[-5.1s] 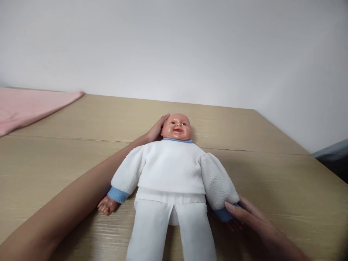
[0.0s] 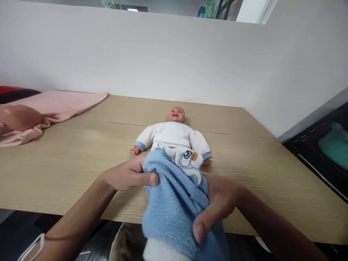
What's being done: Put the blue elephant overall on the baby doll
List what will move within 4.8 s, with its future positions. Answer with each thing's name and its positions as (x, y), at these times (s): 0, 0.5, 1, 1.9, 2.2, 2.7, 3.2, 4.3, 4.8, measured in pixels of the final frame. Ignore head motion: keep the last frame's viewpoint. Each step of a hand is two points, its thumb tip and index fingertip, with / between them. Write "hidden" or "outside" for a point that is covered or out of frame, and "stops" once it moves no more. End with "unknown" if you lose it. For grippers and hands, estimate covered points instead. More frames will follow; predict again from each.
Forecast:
blue fleece elephant overall: (177, 203) (177, 192) (177, 193) (173, 193) (171, 186) (164, 197) (165, 196) (163, 200) (166, 196)
left hand: (159, 183)/(168, 180) (148, 190)/(155, 189) (169, 191)/(164, 171) (154, 188)/(155, 170) (157, 180)/(157, 164) (151, 199)/(153, 173) (151, 195)/(154, 173) (152, 200)/(154, 180) (155, 198)/(157, 181)
right hand: (197, 245)/(160, 194) (186, 195)/(163, 181) (172, 183)/(168, 172) (175, 185)/(174, 184) (174, 176)/(176, 176) (171, 198)/(171, 186) (171, 194)/(172, 186) (170, 197)/(174, 199) (171, 198)/(173, 192)

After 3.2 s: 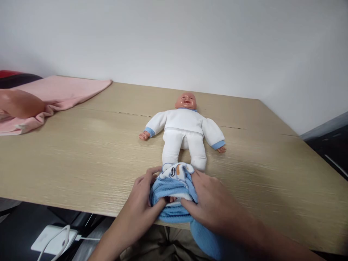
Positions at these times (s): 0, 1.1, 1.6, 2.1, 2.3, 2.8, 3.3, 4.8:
blue fleece elephant overall: (177, 196) (175, 200) (178, 196) (186, 184) (188, 179) (189, 179) (199, 185) (209, 174)
left hand: (162, 194)/(165, 171) (163, 200)/(164, 177) (166, 198)/(168, 179) (164, 179)/(167, 174) (162, 180)/(169, 170) (163, 174)/(166, 165) (184, 163)/(183, 143) (177, 190)/(193, 183)
right hand: (184, 195)/(184, 185) (183, 199)/(188, 200) (184, 198)/(185, 192) (186, 180)/(179, 173) (188, 181)/(183, 170) (189, 174)/(190, 164) (217, 181)/(214, 174) (230, 164)/(208, 162)

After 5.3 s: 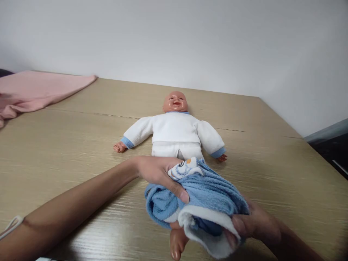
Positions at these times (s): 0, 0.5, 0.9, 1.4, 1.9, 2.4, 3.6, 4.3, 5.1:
blue fleece elephant overall: (199, 200) (198, 192) (206, 206) (208, 230) (202, 224) (203, 218) (194, 201) (181, 199) (178, 168)
left hand: (188, 218)/(192, 203) (196, 203)/(198, 196) (203, 201)/(201, 197) (192, 207)/(200, 192) (192, 206)/(198, 188) (196, 208)/(200, 185) (199, 207)/(194, 199) (150, 200)/(150, 190) (158, 140)/(157, 143)
right hand: (235, 229)/(228, 237) (210, 193)/(200, 178) (210, 207)/(204, 195) (219, 242)/(215, 224) (206, 233)/(206, 212) (202, 225)/(203, 200) (210, 211)/(201, 189) (207, 178)/(206, 173) (197, 139)/(199, 140)

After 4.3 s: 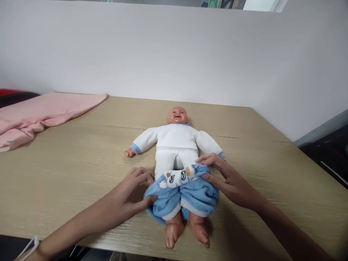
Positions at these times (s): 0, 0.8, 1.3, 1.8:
baby doll in white sweater: (177, 144) (177, 144) (179, 128) (179, 133)
blue fleece elephant overall: (182, 191) (180, 169) (178, 160) (180, 163)
left hand: (157, 193)/(157, 186) (162, 145)/(161, 148) (168, 136)/(165, 139) (163, 142)/(165, 144)
right hand: (203, 173)/(203, 171) (195, 144)/(197, 145) (193, 135)/(196, 138) (200, 144)/(195, 146)

